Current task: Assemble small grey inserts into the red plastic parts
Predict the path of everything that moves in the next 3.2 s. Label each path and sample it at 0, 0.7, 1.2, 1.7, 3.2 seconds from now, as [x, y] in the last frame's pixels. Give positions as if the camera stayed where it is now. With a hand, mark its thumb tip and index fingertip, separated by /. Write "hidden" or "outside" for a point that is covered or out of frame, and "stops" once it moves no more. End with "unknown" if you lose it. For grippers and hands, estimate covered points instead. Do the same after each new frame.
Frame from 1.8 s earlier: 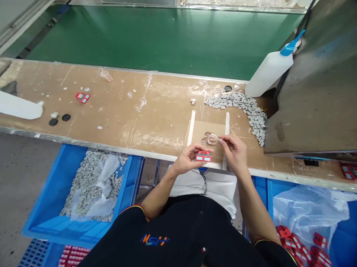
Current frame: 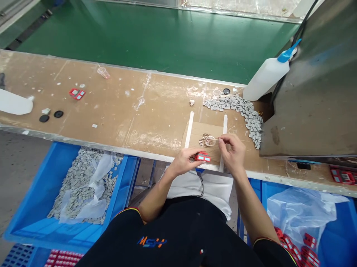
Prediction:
red plastic part with grey panels: [203, 157] [201, 158] [202, 160] [200, 162] [209, 168]
small grey insert: hidden hidden [213, 155] [204, 159] [209, 168]
left hand: [205, 161]/[207, 153] [203, 163]/[206, 153] [201, 163]/[206, 153] [202, 165]/[204, 159] [212, 175]/[215, 162]
right hand: [220, 140]/[218, 142] [218, 119]/[220, 120] [214, 152]/[214, 153] [206, 159]/[205, 163] [216, 171]/[214, 171]

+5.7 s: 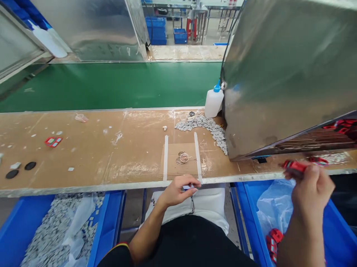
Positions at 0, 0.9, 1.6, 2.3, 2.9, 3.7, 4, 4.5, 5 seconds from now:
red plastic part with grey panels: [296, 169] [177, 174] stops
thin wooden glue stick: [190, 158] [190, 159] [185, 158] [188, 168] [186, 169] [188, 154] stops
small grey insert: hidden hidden hidden hidden hidden hidden hidden [190, 136] [194, 148]
left hand: [197, 189]/[201, 186] [182, 176]/[182, 170] [179, 176]/[183, 170] [179, 176]/[182, 170] [180, 176]/[183, 170] [180, 177]/[181, 171] [178, 177]/[180, 172] [179, 178]/[180, 173] [177, 179]/[181, 169]
right hand: [304, 155]/[286, 159] [190, 164]/[193, 158] [182, 156]/[182, 159] [190, 167]/[191, 169] [186, 169]/[184, 171] [189, 139]/[187, 134] [188, 130]/[187, 132] [191, 135]/[190, 136] [192, 148]/[194, 150]

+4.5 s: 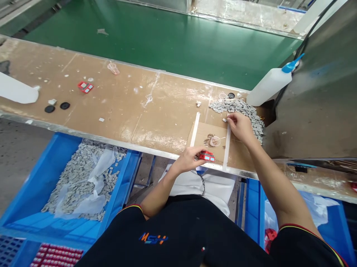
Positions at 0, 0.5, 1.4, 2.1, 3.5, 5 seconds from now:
red plastic part with grey panels: [207, 156] [207, 157] [205, 160] [213, 165] [229, 195] hidden
small grey insert: [225, 120] [234, 134] hidden [212, 166] [229, 195] hidden
left hand: [208, 160]/[209, 155] [205, 160]/[210, 152] [203, 161]/[208, 158] [212, 173]/[215, 167] [230, 206]/[234, 192] [228, 170]/[216, 173]
right hand: [227, 120]/[224, 120] [232, 134]/[232, 137] [212, 156]/[213, 163] [215, 171]/[215, 160] [235, 204]/[233, 206] unknown

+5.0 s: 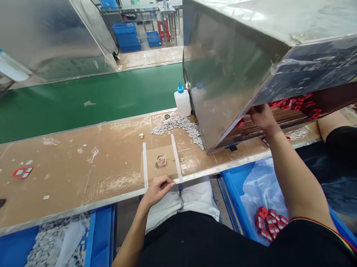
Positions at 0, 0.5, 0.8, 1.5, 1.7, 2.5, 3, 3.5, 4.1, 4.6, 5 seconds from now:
red plastic part with grey panels: hidden [181, 178] [160, 181] [159, 177] [160, 176] [160, 177] [159, 178] [160, 178] [159, 179] [160, 180] [159, 182]
thin wooden glue stick: [166, 159] [166, 159] [166, 159] [165, 159] [165, 164] [161, 173] [161, 160] stops
small grey insert: hidden hidden hidden hidden hidden hidden hidden hidden [169, 141] [157, 176] hidden
left hand: [174, 183]/[170, 189] [183, 189]/[181, 169] [164, 185]/[164, 174] [161, 180]/[163, 174] [161, 179]/[163, 173] [162, 179]/[164, 173] [161, 180]/[163, 174] [161, 180]/[162, 175] [160, 181]/[162, 175] [161, 183]/[163, 171] [162, 184]/[164, 174]

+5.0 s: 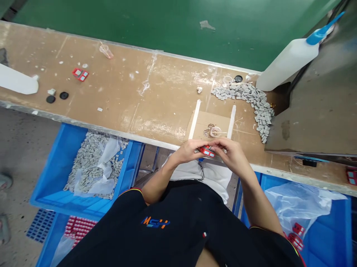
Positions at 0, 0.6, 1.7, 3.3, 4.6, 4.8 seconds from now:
red plastic part with grey panels: [207, 151] [206, 153] [208, 149] [249, 176] hidden hidden
red plastic part with grey panels: hidden hidden hidden hidden outside [258, 178]
small grey insert: hidden hidden [211, 150] [251, 177] hidden hidden
left hand: [206, 154]/[212, 146] [206, 155]/[213, 151] [206, 151]/[204, 151] [206, 156]/[210, 146] [218, 162]/[219, 159] [231, 180]/[240, 162]
right hand: [212, 146]/[208, 147] [211, 149]/[205, 149] [208, 153]/[208, 145] [256, 183]/[254, 183] outside [256, 182]/[263, 172]

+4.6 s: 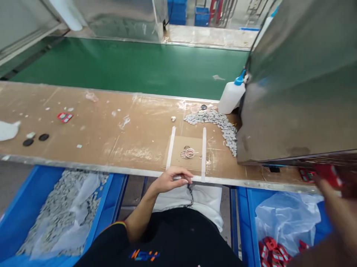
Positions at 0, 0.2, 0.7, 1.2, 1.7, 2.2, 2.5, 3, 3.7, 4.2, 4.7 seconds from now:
red plastic part with grey panels: [329, 176] [228, 191] [182, 171] stops
thin wooden glue stick: [195, 153] [195, 153] [194, 153] [191, 152] [193, 165] [187, 167] [186, 168] [195, 159] [193, 154] stops
small grey insert: hidden hidden hidden hidden hidden hidden hidden hidden hidden [194, 126] [212, 135]
left hand: [191, 182]/[194, 178] [204, 198]/[212, 178] [184, 177]/[185, 169] [185, 176]/[186, 169] [186, 175]/[187, 168] [187, 174]/[187, 169] [186, 175]/[187, 169] [185, 175]/[186, 169] stops
right hand: [305, 163]/[312, 157] [227, 196]/[232, 184] [194, 154]/[195, 150] [193, 151]/[191, 151] [198, 163]/[197, 163] [191, 167]/[188, 167] [190, 168]/[186, 170] [199, 157]/[197, 158] [194, 124]/[192, 123] [195, 125]/[194, 127] [212, 136]/[212, 135]

